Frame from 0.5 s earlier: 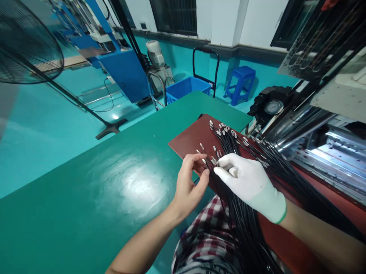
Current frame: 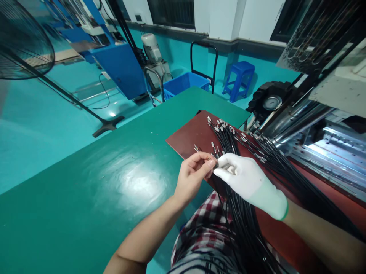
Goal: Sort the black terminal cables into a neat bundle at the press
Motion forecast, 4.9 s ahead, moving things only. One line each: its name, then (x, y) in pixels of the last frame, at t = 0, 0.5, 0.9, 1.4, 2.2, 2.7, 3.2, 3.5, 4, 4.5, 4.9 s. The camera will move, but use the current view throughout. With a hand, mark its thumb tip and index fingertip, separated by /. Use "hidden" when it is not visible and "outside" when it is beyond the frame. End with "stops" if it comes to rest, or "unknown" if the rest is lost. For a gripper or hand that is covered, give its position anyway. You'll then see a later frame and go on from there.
aligned bunch of black terminal cables: hidden (209, 187) (197, 206) (186, 213) (198, 209) (209, 200) (212, 202) (212, 202) (201, 215) (210, 209) (214, 209)
left hand: (215, 161)/(216, 162) (194, 177)/(199, 172) (184, 176)/(183, 183) (171, 193)/(175, 202) (193, 171)/(191, 179) (205, 161)/(214, 161) (211, 165)/(222, 166) (206, 172)/(213, 181) (181, 177)/(185, 191) (205, 169)/(202, 180) (215, 170)/(212, 174)
right hand: (216, 170)/(217, 173) (207, 178)/(206, 176) (206, 175)/(209, 175) unknown

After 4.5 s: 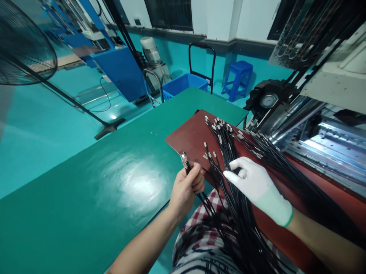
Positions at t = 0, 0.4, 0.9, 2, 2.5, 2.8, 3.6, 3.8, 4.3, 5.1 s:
large bundle of black terminal cables: (237, 194) (237, 194) (237, 194) (237, 194) (237, 194) (237, 194) (237, 194) (237, 194) (237, 194) (254, 207)
aligned bunch of black terminal cables: (206, 202) (208, 202) (209, 202) (203, 207) (203, 209) (206, 207) (212, 203) (213, 205) (217, 205) outside
left hand: (200, 165)/(198, 175) (209, 165)/(207, 169) (205, 167)/(210, 173) (187, 171)/(193, 181) (187, 170)/(191, 180) (202, 169)/(205, 167) (202, 168)/(208, 168) (204, 167)/(205, 175) (211, 166)/(216, 168) (167, 209)/(175, 245)
right hand: (226, 172)/(230, 170) (215, 195)/(222, 191) (210, 191)/(224, 202) (212, 194)/(216, 194) (221, 175)/(224, 175) (217, 180)/(219, 181) (212, 185)/(217, 190) (224, 173)/(233, 174) (227, 162)/(228, 162) (241, 178)/(237, 166)

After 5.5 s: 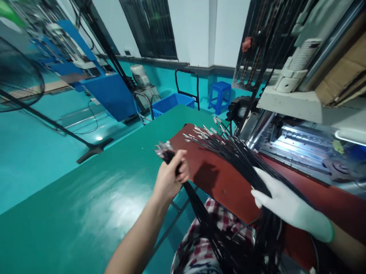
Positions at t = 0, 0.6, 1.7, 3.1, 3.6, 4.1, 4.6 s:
large bundle of black terminal cables: (257, 181) (243, 173) (227, 157) (229, 160) (232, 163) (233, 167) (237, 166)
aligned bunch of black terminal cables: (196, 202) (204, 187) (192, 179) (194, 178) (198, 178) (199, 181) (200, 183)
left hand: (180, 147)/(184, 152) (205, 146)/(198, 158) (189, 146)/(193, 150) (190, 143)/(194, 153) (199, 144)/(197, 148) (197, 146)/(198, 151) (195, 152)/(199, 150)
right hand: (256, 189)/(246, 172) (216, 158)/(215, 161) (218, 159)/(224, 159) (219, 158)/(220, 161) (215, 164)/(219, 162) (216, 160)/(215, 158) (220, 155)/(221, 158)

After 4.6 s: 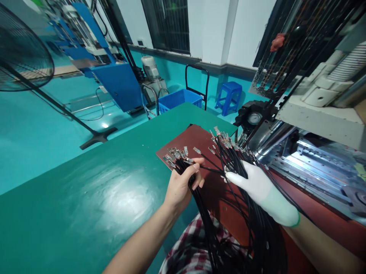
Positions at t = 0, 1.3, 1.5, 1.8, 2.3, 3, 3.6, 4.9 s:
large bundle of black terminal cables: (249, 194) (248, 199) (250, 201) (251, 204) (257, 202) (249, 200) (247, 201) (243, 201)
aligned bunch of black terminal cables: (200, 204) (204, 207) (206, 206) (208, 208) (205, 209) (202, 209) (209, 210) (211, 203)
left hand: (199, 164)/(203, 162) (216, 174)/(218, 166) (220, 173)/(222, 168) (218, 169)/(213, 172) (205, 164)/(202, 162) (209, 162)/(210, 160) (212, 169)/(215, 176) (220, 162)/(213, 161)
right hand: (227, 171)/(227, 173) (225, 175)/(223, 171) (224, 175)/(223, 175) (226, 180)/(224, 174) (233, 179)/(234, 178) (226, 185)/(232, 182) (225, 176)/(226, 173) (223, 182)/(225, 179)

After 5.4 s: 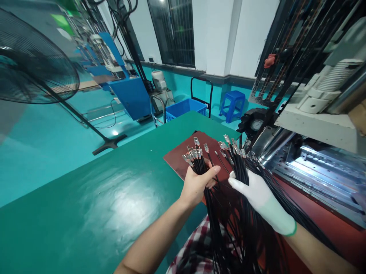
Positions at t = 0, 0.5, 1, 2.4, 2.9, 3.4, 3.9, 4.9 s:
aligned bunch of black terminal cables: (209, 201) (211, 200) (214, 200) (215, 201) (216, 201) (217, 198) (217, 200) (222, 199)
left hand: (220, 166)/(211, 168) (216, 165)/(215, 174) (219, 164)/(219, 172) (227, 170)/(224, 172) (230, 170)/(226, 174) (230, 170)/(226, 174) (222, 168)/(220, 171) (239, 171)/(231, 172)
right hand: (230, 178)/(231, 178) (231, 177)/(231, 177) (229, 176)/(228, 172) (235, 174)/(236, 175) (233, 174)/(234, 174) (232, 175)/(233, 175) (235, 177)/(235, 175) (234, 175)/(237, 169)

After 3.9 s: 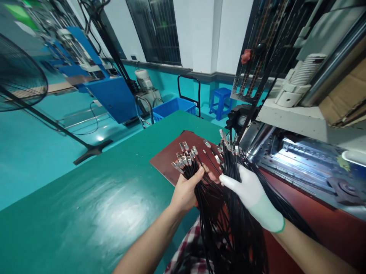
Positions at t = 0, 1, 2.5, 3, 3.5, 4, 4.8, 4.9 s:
large bundle of black terminal cables: (236, 194) (237, 193) (238, 195) (241, 195) (241, 196) (247, 203) stops
aligned bunch of black terminal cables: (202, 201) (207, 199) (205, 201) (203, 201) (207, 202) (214, 204) (217, 206) (218, 206)
left hand: (205, 167)/(205, 171) (223, 169)/(216, 171) (207, 165)/(206, 168) (201, 167)/(201, 163) (207, 166)/(212, 168) (219, 170)/(220, 168) (223, 173)/(226, 170) (222, 171)/(226, 169)
right hand: (220, 175)/(221, 173) (219, 174)/(223, 167) (225, 172)/(226, 182) (228, 174)/(228, 179) (224, 173)/(221, 174) (226, 177)/(226, 178) (229, 176)/(225, 174) (229, 176)/(225, 175)

